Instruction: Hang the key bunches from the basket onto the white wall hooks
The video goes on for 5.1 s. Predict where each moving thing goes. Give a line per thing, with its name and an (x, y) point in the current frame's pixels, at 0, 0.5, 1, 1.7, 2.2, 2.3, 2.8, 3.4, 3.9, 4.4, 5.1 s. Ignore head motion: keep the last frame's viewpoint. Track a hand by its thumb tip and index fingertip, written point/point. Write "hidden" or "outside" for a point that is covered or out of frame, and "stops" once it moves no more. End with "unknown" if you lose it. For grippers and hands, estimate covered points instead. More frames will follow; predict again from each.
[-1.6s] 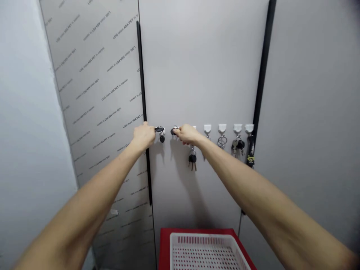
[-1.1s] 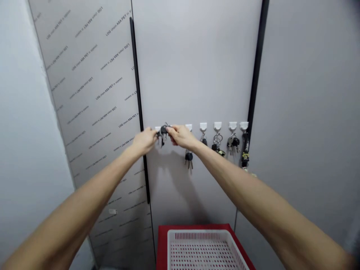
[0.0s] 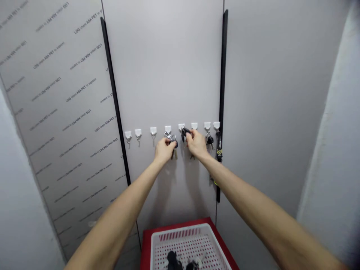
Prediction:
black keys with silver clip: (173, 143) (178, 199) hidden hidden hidden hidden hidden hidden hidden hidden hidden
keys with oval black fob: (185, 134) (185, 195) (200, 238) stops
keys with round gold-black charm: (178, 144) (178, 144) (201, 148) (201, 144) (200, 151) (200, 150) (196, 136) (197, 147) (195, 139) (197, 143) (179, 164)
black and silver key bunch: (209, 140) (209, 140) (210, 140) (204, 128) (194, 177) (196, 190) (190, 237) stops
black strap keychain with green charms: (219, 159) (219, 159) (219, 159) (219, 159) (219, 159) (219, 159) (223, 159) (226, 149) (217, 179) (220, 189) (217, 197)
left hand: (174, 142)/(172, 143) (179, 198)/(179, 199) (196, 154)/(188, 150) (199, 129)/(201, 128) (199, 149)/(192, 145) (200, 148)/(196, 147) (193, 120)/(195, 122) (193, 125)/(194, 127) (198, 118)/(199, 119) (197, 123)/(198, 124) (176, 140)/(176, 139)
right hand: (186, 133)/(184, 133) (188, 198)/(186, 202) (209, 142)/(215, 133) (206, 126)/(201, 124) (198, 163)/(198, 166) (196, 181)/(196, 183) (216, 161)/(216, 157) (227, 125)/(224, 128) (215, 154)/(218, 158) (212, 163)/(215, 168) (210, 175)/(213, 179)

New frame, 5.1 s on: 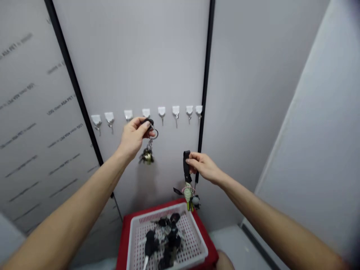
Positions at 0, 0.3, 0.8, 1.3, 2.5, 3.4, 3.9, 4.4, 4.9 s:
keys with round gold-black charm: (148, 152) (156, 218) (155, 239) (137, 240) stops
black strap keychain with green charms: (188, 186) (170, 213) (176, 226) (176, 240) (183, 221) (202, 152) (203, 153) (203, 149) (199, 151)
left hand: (150, 123)/(150, 122) (155, 197)/(155, 195) (152, 234)/(156, 232) (159, 151)/(165, 172) (183, 218)/(186, 213) (202, 147)/(204, 147) (203, 145)/(206, 146) (205, 145)/(205, 146) (202, 146)/(203, 146)
right hand: (187, 160)/(190, 164) (176, 185)/(179, 190) (179, 214)/(181, 218) (185, 147)/(182, 167) (183, 205)/(187, 210) (200, 124)/(200, 128) (201, 120)/(202, 125) (203, 118)/(204, 123) (199, 121)/(199, 124)

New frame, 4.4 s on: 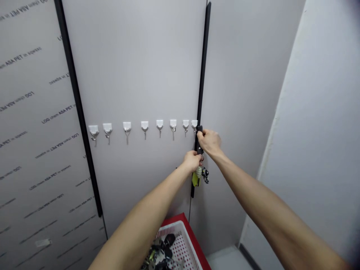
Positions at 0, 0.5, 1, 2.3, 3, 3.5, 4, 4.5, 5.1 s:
keys with oval black fob: hidden hidden hidden (168, 222) (185, 139) stops
black and silver key bunch: hidden hidden hidden hidden hidden hidden (154, 250) (156, 238) (172, 156)
black strap keychain with green charms: (199, 164) (196, 165) (189, 167) (190, 170) stops
left hand: (201, 159)/(202, 160) (198, 160)/(199, 160) (180, 189)/(182, 184) (168, 230)/(167, 214) (184, 143)/(183, 139) (166, 179)/(167, 173) (147, 255)/(152, 246) (155, 250)/(156, 230) (169, 158)/(171, 158)
right hand: (199, 133)/(199, 138) (195, 135)/(195, 138) (192, 160)/(194, 151) (170, 218)/(170, 218) (189, 132)/(189, 130) (191, 151)/(188, 145) (158, 250)/(155, 245) (159, 231)/(156, 228) (173, 150)/(173, 149)

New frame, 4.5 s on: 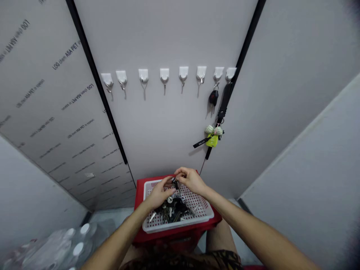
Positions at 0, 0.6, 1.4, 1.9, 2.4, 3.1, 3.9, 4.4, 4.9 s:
keys with round gold-black charm: (154, 199) (154, 199) (154, 199) hidden hidden (165, 166) (179, 95) (179, 108) (179, 108)
black and silver key bunch: (174, 183) (195, 114) (200, 95) stops
left hand: (174, 190)/(174, 177) (195, 113)/(197, 113) (187, 118)/(188, 116) (162, 192)/(166, 189) (164, 197)/(166, 198) (165, 157)/(167, 159) (175, 91)/(178, 89) (173, 124)/(175, 121) (169, 201)/(172, 199)
right hand: (178, 178)/(175, 176) (201, 103)/(200, 103) (211, 94)/(207, 89) (168, 200)/(164, 193) (176, 189)/(174, 191) (171, 164)/(168, 163) (183, 75)/(182, 81) (190, 104)/(188, 94) (182, 200)/(182, 199)

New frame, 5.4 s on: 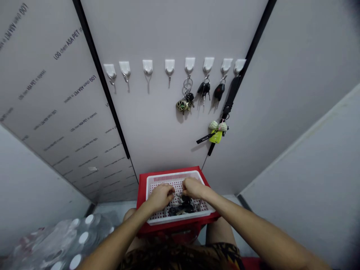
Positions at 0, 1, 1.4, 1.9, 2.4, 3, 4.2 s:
round-headed black key bunch: (162, 201) (162, 201) (162, 201) (160, 200) (157, 201) (149, 128) (145, 95)
left hand: (173, 197)/(175, 195) (175, 89)/(176, 98) (170, 95)/(172, 101) (158, 175)/(160, 173) (159, 188)/(163, 185) (154, 133)/(155, 130) (176, 207)/(181, 203)
right hand: (185, 194)/(185, 194) (178, 74)/(177, 76) (172, 81)/(168, 78) (168, 199)/(162, 192) (167, 197)/(163, 197) (154, 120)/(154, 119) (187, 210)/(183, 206)

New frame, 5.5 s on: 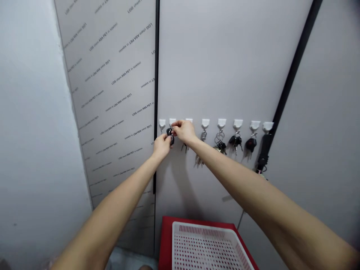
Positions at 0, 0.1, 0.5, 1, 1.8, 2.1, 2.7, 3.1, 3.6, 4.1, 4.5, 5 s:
small black key bunch: hidden hidden outside outside (174, 165) (162, 134) (159, 135) (162, 136) (162, 136) (160, 134) (161, 118) (160, 116)
black keys on silver ring: (170, 136) (170, 137) (172, 142) (172, 142) (172, 142) (172, 142) (172, 142) (172, 142) (172, 142) (170, 139) (170, 129) (188, 153)
left hand: (171, 138)/(172, 141) (170, 138)/(171, 141) (173, 173)/(174, 172) outside/(200, 261) (171, 162)/(173, 166) (161, 133)/(162, 134) (161, 151)/(163, 150) (181, 159)/(170, 139) (210, 158)/(192, 132) (166, 139)/(158, 131) (161, 122)/(160, 117) (160, 118)/(161, 120)
right hand: (174, 129)/(170, 126) (174, 130)/(169, 128) (185, 174)/(179, 172) outside (175, 159)/(173, 159) (165, 130)/(163, 129) (166, 142)/(162, 138) (195, 162)/(199, 143) (209, 158)/(219, 132) (169, 144)/(171, 139) (176, 121)/(173, 121) (189, 140)/(188, 136)

